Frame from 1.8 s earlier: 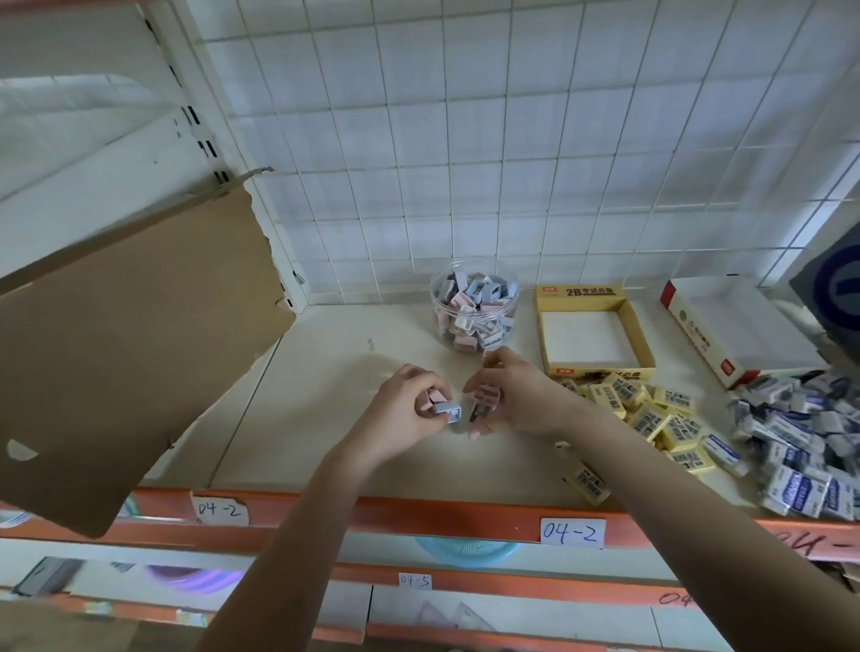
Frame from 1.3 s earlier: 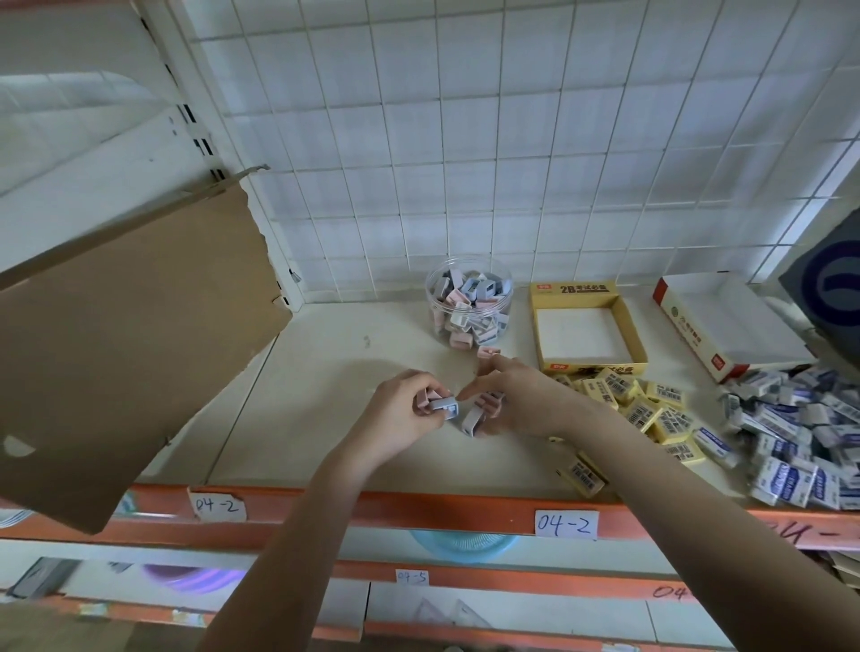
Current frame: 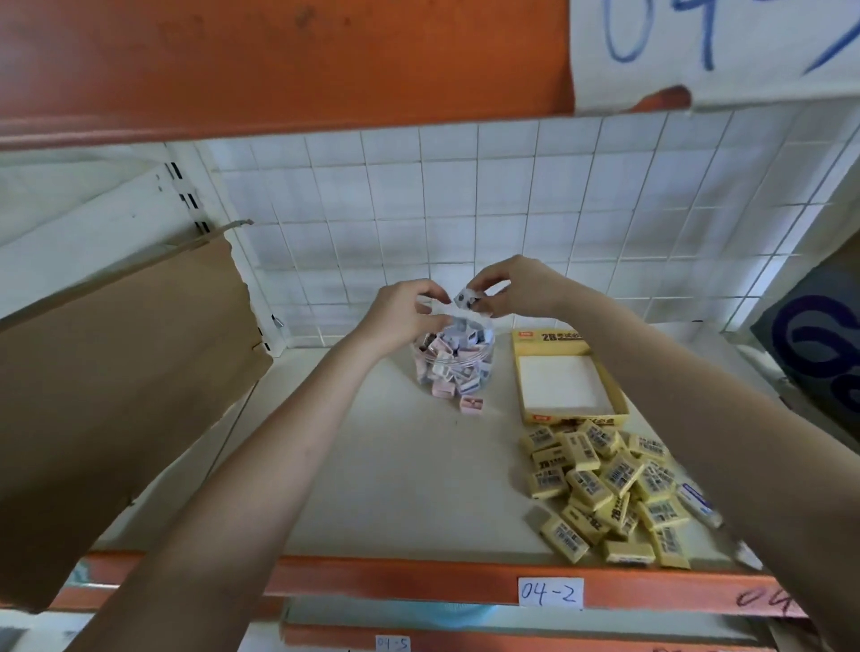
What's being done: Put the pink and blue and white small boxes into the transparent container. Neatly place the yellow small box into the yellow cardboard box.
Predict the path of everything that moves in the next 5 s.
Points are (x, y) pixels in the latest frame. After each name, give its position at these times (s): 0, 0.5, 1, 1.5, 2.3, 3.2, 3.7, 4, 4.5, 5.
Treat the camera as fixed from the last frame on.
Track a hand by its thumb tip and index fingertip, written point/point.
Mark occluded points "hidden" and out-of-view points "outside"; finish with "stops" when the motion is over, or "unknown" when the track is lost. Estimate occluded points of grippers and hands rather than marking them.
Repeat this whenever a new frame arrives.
transparent plastic container: (454, 352) (454, 352) (454, 352) (454, 352) (448, 367) (376, 396) stops
small pink box: (472, 405) (472, 405) (473, 417) (438, 386) (449, 361) hidden hidden hidden hidden hidden
left hand: (454, 320)/(449, 302) (429, 333)/(437, 314) (472, 428)/(479, 401) (444, 401)/(450, 379) (440, 379)/(437, 376) (404, 398)/(406, 360) (584, 424)/(591, 394) (609, 467)/(614, 425) (577, 454)/(589, 399) (554, 437)/(557, 390)
right hand: (475, 306)/(464, 294) (475, 312)/(463, 306) (520, 389)/(508, 388) (523, 410)/(508, 410) (497, 382)/(497, 323) (432, 399)/(425, 332) (615, 409)/(612, 370) (618, 486)/(609, 417) (605, 455)/(599, 414) (610, 426)/(591, 404)

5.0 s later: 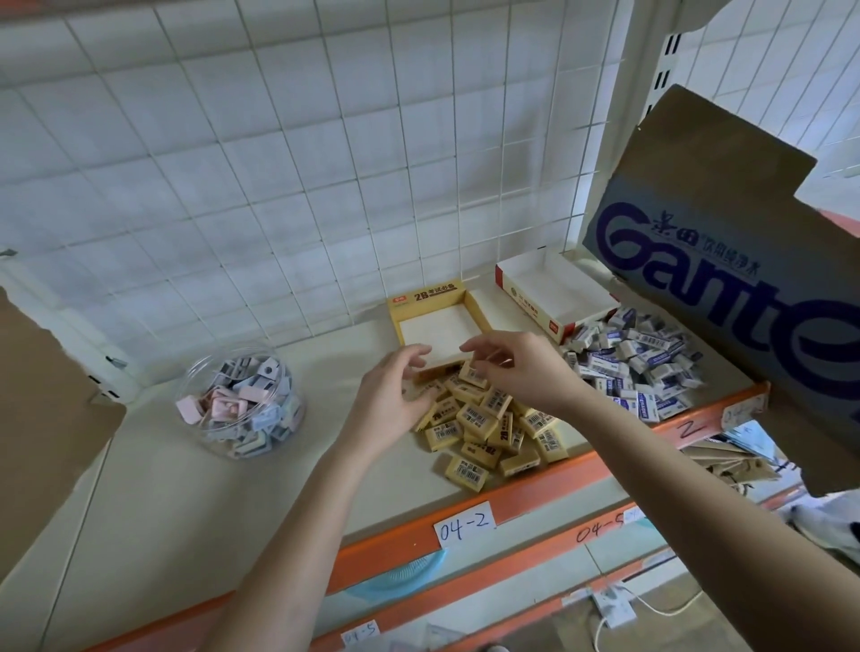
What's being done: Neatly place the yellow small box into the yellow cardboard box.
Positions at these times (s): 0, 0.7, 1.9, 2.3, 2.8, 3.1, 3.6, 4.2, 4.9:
small yellow 2B box: hidden (416, 391) (456, 372) (453, 378) (440, 382) (441, 388) (423, 362) (411, 317) (406, 316)
small yellow 2B box: hidden hidden (503, 380) (486, 378) (485, 368) (482, 375) (479, 352) (444, 310) (427, 313)
left hand: (439, 387)/(431, 343) (430, 413)/(420, 358) (456, 389)/(462, 353) (456, 392)/(458, 362) (441, 397)/(440, 369) (442, 403)/(442, 375) (428, 379)/(427, 354) (412, 326)/(411, 308) (404, 320)/(401, 307)
right hand: (479, 361)/(460, 346) (437, 378)/(428, 375) (518, 404)/(492, 386) (500, 369)/(487, 364) (500, 365)/(480, 346) (485, 378)/(466, 355) (480, 363)/(467, 331) (448, 306)/(438, 298) (442, 311)/(438, 311)

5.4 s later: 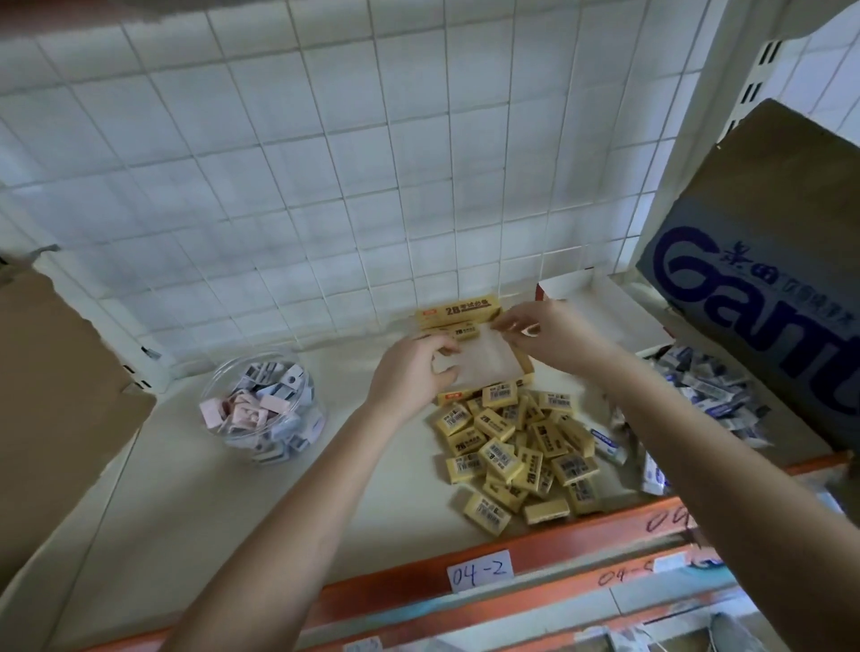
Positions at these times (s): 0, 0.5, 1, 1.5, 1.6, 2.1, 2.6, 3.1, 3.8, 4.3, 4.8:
small yellow 2B box: hidden (494, 392) (492, 381) (483, 374) (488, 359) (492, 323) stops
small yellow 2B box: hidden hidden hidden hidden hidden hidden hidden hidden (453, 421) (454, 400) (437, 418)
left hand: (458, 365)/(458, 345) (471, 397)/(467, 372) (487, 396)/(480, 361) (478, 388)/(472, 358) (475, 381)/(466, 349) (465, 355)/(461, 320) (461, 353)/(458, 326) (447, 353)/(447, 320) (453, 430)/(451, 411) (458, 422)/(449, 388) (437, 432)/(437, 406)
right hand: (501, 330)/(487, 322) (498, 393)/(489, 375) (495, 363)/(498, 368) (487, 380)/(475, 358) (491, 363)/(480, 342) (504, 319)/(492, 312) (504, 312)/(495, 316) (487, 324)/(475, 312) (477, 430)/(461, 408) (465, 411)/(454, 384) (489, 429)/(471, 409)

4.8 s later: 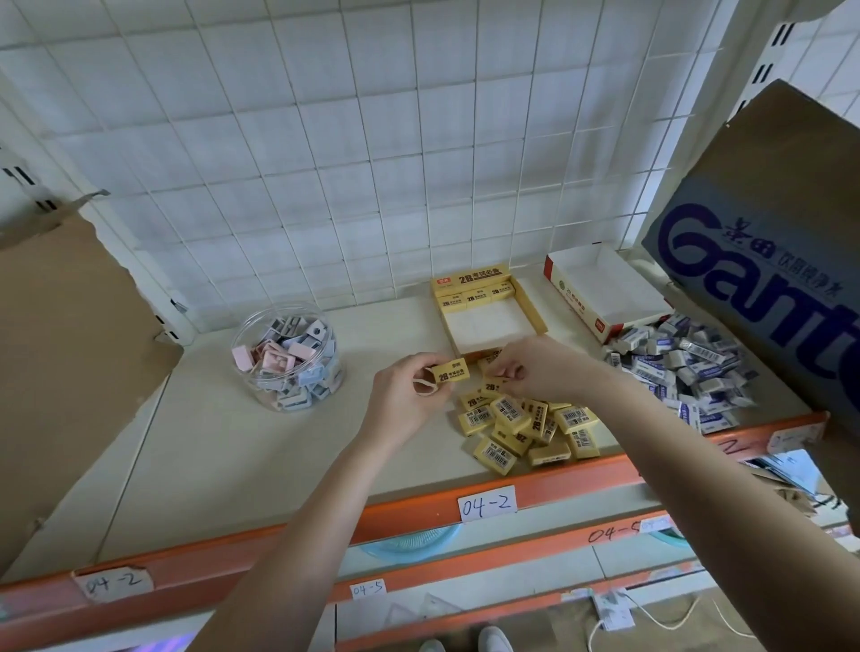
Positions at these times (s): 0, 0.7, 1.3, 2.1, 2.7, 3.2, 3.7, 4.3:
small yellow 2B box: (450, 371) (462, 307) (451, 310) stops
small yellow 2B box: (492, 368) (506, 306) (475, 303) stops
small yellow 2B box: hidden hidden hidden (494, 363) (489, 364) (464, 378) (468, 369) (449, 365)
small yellow 2B box: hidden hidden hidden (520, 368) (517, 367) (508, 373) (504, 360) (503, 370)
left hand: (451, 383)/(451, 360) (464, 317)/(462, 297) (452, 316)/(449, 298) (487, 370)/(486, 350) (497, 366)/(477, 349) (449, 359)/(448, 376) (471, 371)/(459, 359) (452, 367)/(444, 345)
right hand: (499, 382)/(482, 365) (513, 311)/(499, 299) (482, 304)/(473, 297) (512, 344)/(499, 345) (525, 362)/(499, 355) (497, 367)/(499, 366) (509, 346)/(496, 350) (501, 374)/(484, 354)

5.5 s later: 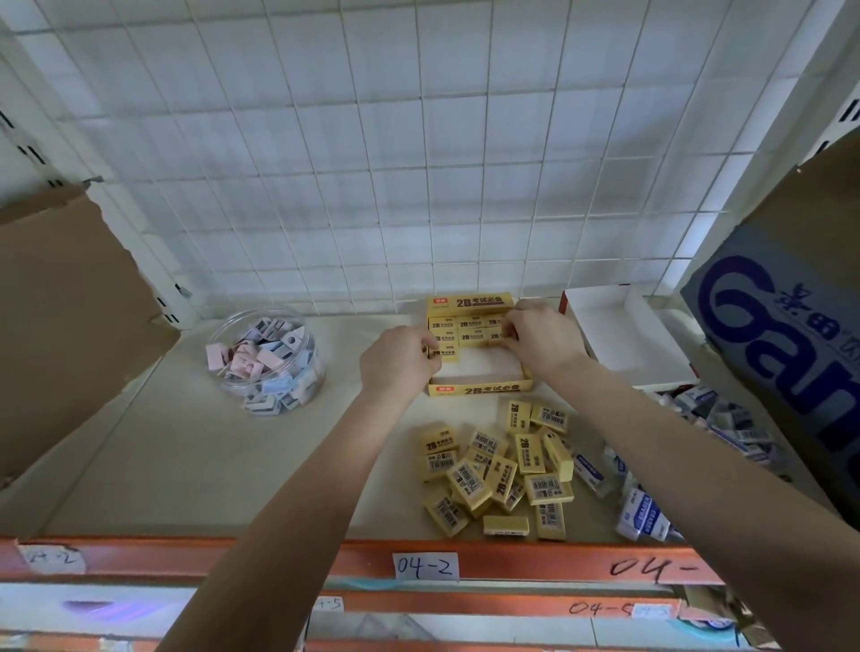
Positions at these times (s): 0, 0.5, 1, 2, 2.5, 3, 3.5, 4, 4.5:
small yellow 2B box: (437, 440) (437, 440) (439, 436) (446, 426) (441, 413) (440, 418) (484, 343) (506, 346) (502, 353)
small yellow 2B box: (438, 462) (438, 462) (438, 462) (435, 455) (430, 448) (422, 439) (417, 360) (474, 350) (470, 351)
left hand: (434, 350)/(438, 339) (432, 380)/(432, 349) (435, 446)/(440, 430) (426, 470)/(428, 441) (426, 466)/(425, 440) (418, 447)/(418, 421) (414, 377)/(412, 348) (474, 352)/(473, 332) (468, 356)/(466, 338)
right hand: (502, 331)/(505, 332) (477, 380)/(457, 371) (456, 438)/(436, 422) (455, 431)/(443, 409) (452, 423)/(443, 401) (452, 421)/(440, 399) (497, 349)/(485, 335) (513, 351)/(513, 331) (511, 346)/(504, 342)

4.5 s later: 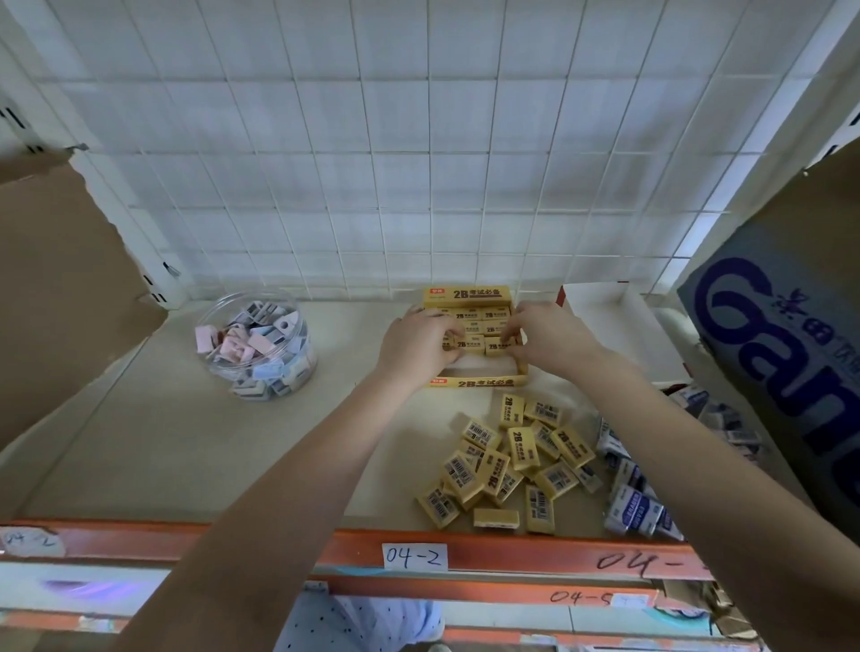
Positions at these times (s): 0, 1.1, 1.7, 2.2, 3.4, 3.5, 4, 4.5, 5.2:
small yellow 2B box: (481, 436) (481, 434) (434, 424) (436, 421) (443, 415) (442, 411) (440, 354) (439, 355) (438, 361)
small yellow 2B box: (512, 410) (512, 411) (488, 414) (482, 426) (488, 411) (488, 405) (477, 356) (466, 356) (470, 361)
left hand: (464, 347)/(462, 329) (472, 434)/(486, 413) (420, 433)/(429, 417) (435, 430)/(440, 398) (446, 427)/(453, 399) (444, 420)/(450, 393) (446, 362)/(444, 336) (443, 358)/(438, 343) (500, 423)/(486, 384)
right hand: (508, 339)/(501, 335) (510, 392)/(481, 390) (476, 411)/(464, 380) (495, 414)/(455, 420) (486, 415)/(471, 393) (491, 410)/(476, 390) (479, 356)/(468, 339) (474, 357)/(471, 355) (510, 384)/(495, 363)

